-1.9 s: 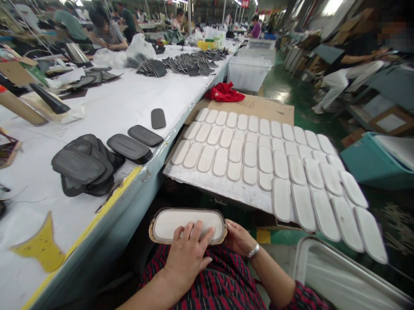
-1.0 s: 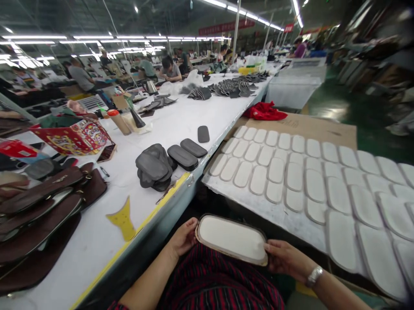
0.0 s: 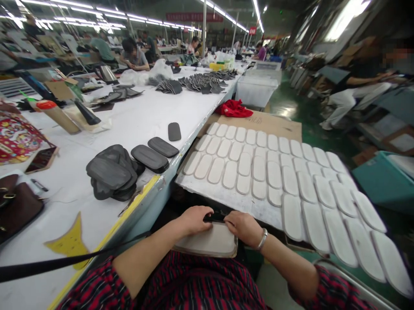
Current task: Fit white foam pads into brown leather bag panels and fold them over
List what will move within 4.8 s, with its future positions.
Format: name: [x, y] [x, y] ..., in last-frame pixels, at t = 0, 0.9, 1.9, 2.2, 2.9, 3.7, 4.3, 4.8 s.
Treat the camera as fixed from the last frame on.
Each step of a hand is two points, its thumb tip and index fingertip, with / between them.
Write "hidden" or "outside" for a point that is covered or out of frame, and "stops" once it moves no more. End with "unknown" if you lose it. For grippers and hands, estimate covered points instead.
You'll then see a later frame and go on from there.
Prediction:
brown leather bag with white foam base: [207, 239] [203, 239] [202, 238] [203, 239] [199, 241] [196, 237] [205, 241] [199, 254]
yellow plastic scraper: [70, 244] [70, 244] [70, 244] [70, 244] [70, 244] [70, 244] [70, 244] [72, 267]
left hand: [210, 225]/[216, 216] [183, 225]/[194, 212] [202, 274]/[211, 251] [206, 271]/[211, 255] [184, 250]/[172, 216] [178, 247]/[173, 219] [173, 259]/[167, 226] [81, 293]/[96, 268]
right hand: [227, 221]/[225, 226] [215, 214]/[213, 220] [222, 253]/[217, 241] [229, 263]/[230, 267] [218, 258]/[215, 220] [183, 253]/[181, 210] [198, 255]/[192, 213] [168, 291]/[168, 260]

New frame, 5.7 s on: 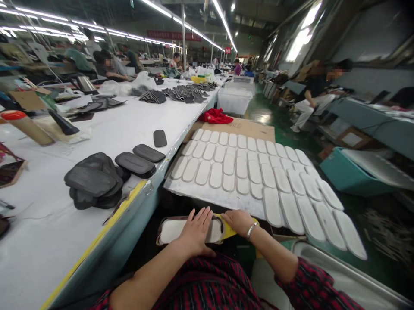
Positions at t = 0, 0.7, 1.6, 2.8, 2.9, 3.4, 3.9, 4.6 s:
yellow plastic scraper: [230, 226] [226, 229] [224, 230] [175, 213] [174, 213] [184, 216] [216, 248] [151, 273]
left hand: [217, 256]/[212, 212] [218, 255]/[215, 217] [217, 250]/[214, 207] [144, 222]/[170, 217] [146, 224]/[169, 219] [166, 226]/[169, 218] [170, 221]/[174, 218] [155, 215]/[172, 215]
right hand: [222, 214]/[226, 222] [219, 216]/[223, 224] [221, 219]/[224, 225] [159, 215]/[171, 213] [160, 217]/[170, 214] [167, 221]/[175, 221] [209, 239]/[208, 241] [156, 261]/[155, 263]

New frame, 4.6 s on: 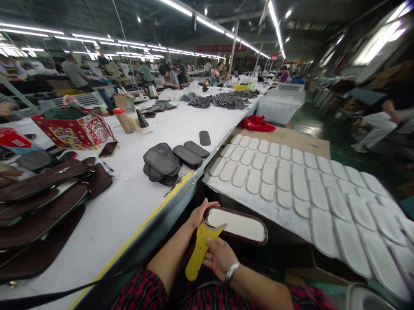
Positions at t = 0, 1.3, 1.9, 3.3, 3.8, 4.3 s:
yellow plastic scraper: [202, 244] [269, 263] [253, 260] [143, 218] [141, 217] [138, 215]
brown oval leather panel with grey backing: [160, 161] [160, 161] [160, 161] [160, 161] [160, 160] [108, 156]
left hand: [207, 199]/[218, 204] [222, 229]/[214, 204] [221, 229]/[213, 205] [143, 206]/[139, 197] [170, 172]/[169, 171] [106, 159]/[105, 157]
right hand: [206, 236]/[203, 238] [271, 259]/[273, 268] [254, 254]/[252, 265] unknown

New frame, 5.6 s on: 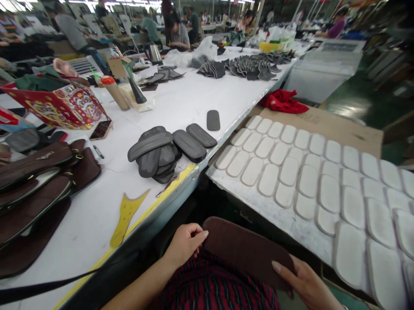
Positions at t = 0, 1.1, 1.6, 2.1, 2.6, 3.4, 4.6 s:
brown oval leather panel with grey backing: [247, 251] [245, 250] [244, 249] [242, 246] [243, 245] [245, 249] [241, 244]
left hand: [208, 231]/[204, 241] [206, 231]/[201, 240] [205, 229]/[200, 239] [207, 227]/[198, 238] [213, 236]/[224, 234] [226, 263]/[236, 245] [265, 281]/[274, 263]

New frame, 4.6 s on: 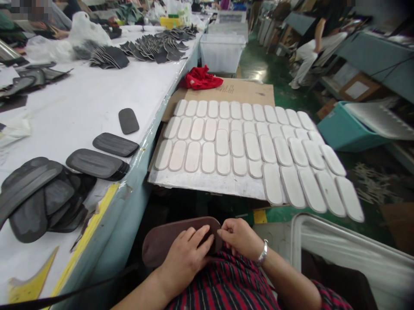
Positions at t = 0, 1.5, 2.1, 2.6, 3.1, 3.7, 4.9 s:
left hand: [210, 257]/[214, 237] [201, 271]/[205, 248] [162, 264]/[142, 241] [163, 266]/[140, 241] [167, 257]/[146, 237] [160, 251]/[146, 236] [149, 253]/[151, 238]
right hand: [219, 232]/[223, 238] [216, 239]/[214, 228] [199, 268]/[194, 236] [190, 256]/[197, 215] [184, 249]/[194, 216] [176, 233]/[188, 221] [157, 286]/[150, 245]

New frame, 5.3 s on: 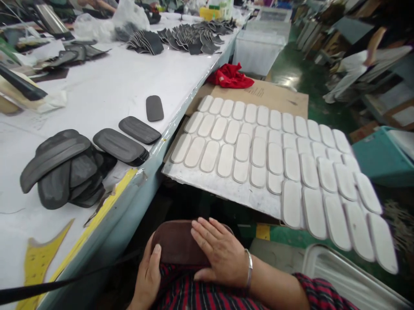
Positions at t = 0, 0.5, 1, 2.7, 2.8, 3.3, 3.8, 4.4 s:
left hand: [155, 246]/[157, 233] [154, 247]/[156, 236] [166, 253]/[152, 227] unknown
right hand: [199, 278]/[195, 230] [207, 235]/[212, 229] [217, 230]/[212, 226] unknown

